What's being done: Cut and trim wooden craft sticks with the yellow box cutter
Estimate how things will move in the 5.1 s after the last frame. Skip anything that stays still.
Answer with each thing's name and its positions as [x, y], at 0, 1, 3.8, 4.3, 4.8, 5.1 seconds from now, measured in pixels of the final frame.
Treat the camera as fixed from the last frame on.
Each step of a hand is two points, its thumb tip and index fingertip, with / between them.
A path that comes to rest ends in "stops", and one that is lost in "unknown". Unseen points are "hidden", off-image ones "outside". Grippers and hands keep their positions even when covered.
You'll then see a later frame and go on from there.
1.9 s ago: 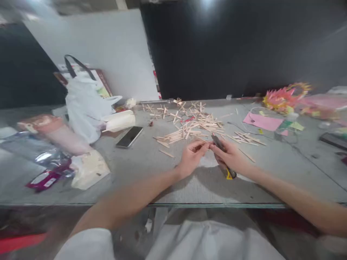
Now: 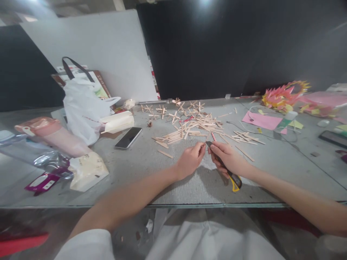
yellow and black box cutter: [226, 168] [225, 166] hidden hidden [251, 117] [227, 142]
wooden craft stick: [205, 145] [206, 144] [196, 133] [197, 134] [199, 137] [207, 144]
left hand: [190, 148]/[190, 149] [191, 146]/[189, 150] [186, 140]/[185, 145] [186, 141]/[184, 146] [187, 143]/[185, 149] [191, 149]/[188, 157]

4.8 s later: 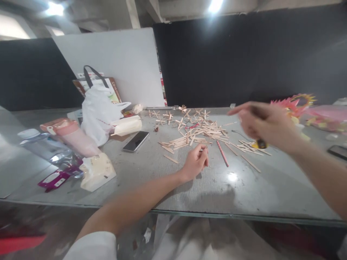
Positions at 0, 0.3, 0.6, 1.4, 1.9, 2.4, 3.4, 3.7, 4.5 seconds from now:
yellow and black box cutter: [259, 129] [234, 151] [231, 153] [228, 156] [223, 151] [223, 154] [224, 162] stops
wooden craft stick: [206, 145] [214, 153] [215, 153] [215, 150] [204, 140] [218, 149] [220, 160] stops
left hand: [194, 150]/[191, 155] [198, 156]/[195, 164] [200, 154]/[192, 163] [201, 152]/[202, 157] [193, 146]/[191, 155] [198, 153]/[196, 164] [204, 160]/[201, 171] stops
right hand: [222, 118]/[215, 121] [201, 147]/[208, 156] [202, 148]/[205, 157] [203, 151]/[203, 159] [205, 152]/[202, 153] [208, 159]/[201, 161] [210, 154]/[211, 167] [210, 154]/[211, 167] [208, 156]/[213, 169]

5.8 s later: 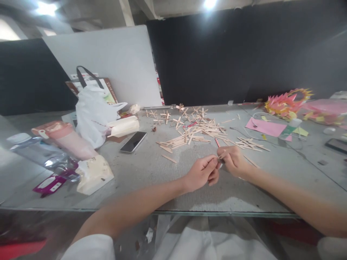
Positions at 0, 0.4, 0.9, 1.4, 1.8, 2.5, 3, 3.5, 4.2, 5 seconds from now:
yellow and black box cutter: [223, 160] [222, 161] hidden hidden hidden hidden [203, 145] [215, 149] [214, 153] [214, 178]
wooden craft stick: [219, 158] [219, 159] [220, 159] [201, 139] [193, 143] [193, 144] [196, 145] [194, 146] [193, 145] [194, 147]
left hand: [202, 160]/[201, 169] [203, 160]/[201, 169] [203, 160]/[201, 170] [185, 141]/[183, 150] [177, 145]/[175, 154] [176, 145]/[176, 154] [178, 148]/[178, 158] [178, 148]/[180, 158] [178, 149]/[183, 151] [179, 153]/[181, 148]
right hand: [206, 153]/[213, 165] [205, 153]/[212, 165] [206, 153]/[212, 164] [187, 135]/[190, 146] [178, 139]/[181, 150] [178, 140]/[182, 150] [186, 138]/[190, 148] [197, 142]/[203, 154] [196, 146]/[200, 156] [185, 153]/[186, 165]

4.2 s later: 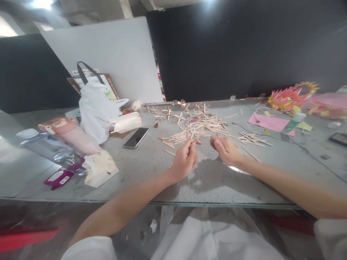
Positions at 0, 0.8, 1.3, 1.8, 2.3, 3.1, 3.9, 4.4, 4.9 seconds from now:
yellow and black box cutter: [216, 147] [215, 171] [216, 172] [215, 171] [210, 168] stops
wooden craft stick: [195, 139] [196, 142] [199, 142] [190, 134] [185, 134] [183, 134] [188, 133] [190, 134] [191, 133]
left hand: [180, 143]/[185, 146] [181, 147]/[183, 143] [183, 150]/[185, 141] [173, 140]/[174, 138] [171, 137]/[170, 141] [168, 134]/[167, 137] [175, 136]/[172, 140] stops
right hand: [198, 140]/[201, 150] [187, 147]/[188, 159] [187, 147]/[188, 159] [186, 147]/[187, 158] [188, 146]/[189, 151] [194, 133]/[195, 133] unknown

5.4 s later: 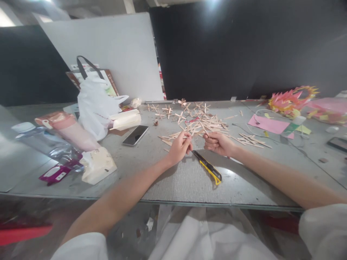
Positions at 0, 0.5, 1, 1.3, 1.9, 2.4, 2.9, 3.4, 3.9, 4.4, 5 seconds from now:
wooden craft stick: [191, 134] [191, 134] [192, 134] [191, 137] [192, 137] [193, 139] [195, 140] [194, 139] stops
wooden craft stick: [204, 130] [205, 131] [204, 131] [204, 132] [203, 134] [201, 132] [199, 134] [197, 136] [196, 136] [199, 135] [206, 130]
left hand: [177, 137]/[175, 140] [178, 137]/[175, 140] [178, 139]/[176, 142] [180, 140]/[178, 143] [180, 141]/[181, 146] [182, 141]/[181, 146] [182, 142]/[182, 147] [182, 140]/[182, 145] [182, 141]/[183, 145] [181, 141]/[182, 146] [179, 138]/[179, 146]
right hand: [189, 135]/[194, 139] [189, 135]/[197, 140] [189, 134]/[199, 141] [188, 135]/[198, 142] [189, 134]/[198, 142] [188, 133]/[189, 139] [188, 136]/[188, 141] [184, 138]/[184, 143] [183, 140]/[184, 143] [187, 135]/[187, 139] [193, 128]/[191, 134]

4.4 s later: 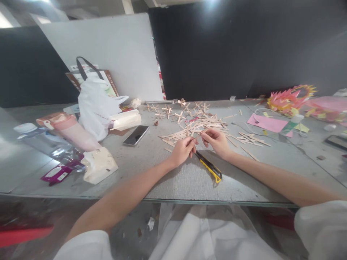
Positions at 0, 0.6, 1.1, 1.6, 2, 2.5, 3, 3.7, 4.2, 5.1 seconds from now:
wooden craft stick: [193, 138] [192, 137] [189, 135] [187, 133] [188, 135] [189, 135] [188, 135] [189, 136] [191, 137] [192, 135]
wooden craft stick: [199, 134] [206, 129] hidden hidden hidden hidden hidden hidden hidden hidden
wooden craft stick: hidden hidden hidden [207, 128] [202, 130] [201, 130] [199, 131] stops
left hand: [181, 140]/[182, 145] [179, 137]/[179, 145] [175, 134]/[174, 140] [175, 135]/[174, 139] [176, 137]/[177, 140] [177, 138]/[178, 140] [177, 137]/[178, 139] [178, 139]/[178, 139] [179, 140]/[179, 141] [183, 143]/[181, 132]
right hand: [187, 134]/[187, 138] [193, 128]/[191, 133] [192, 137]/[192, 138] [195, 129]/[193, 132] [194, 129]/[192, 132] [193, 130]/[191, 133] [191, 133]/[189, 132] [192, 134]/[190, 134] [192, 133]/[189, 134] [190, 136]/[185, 134]

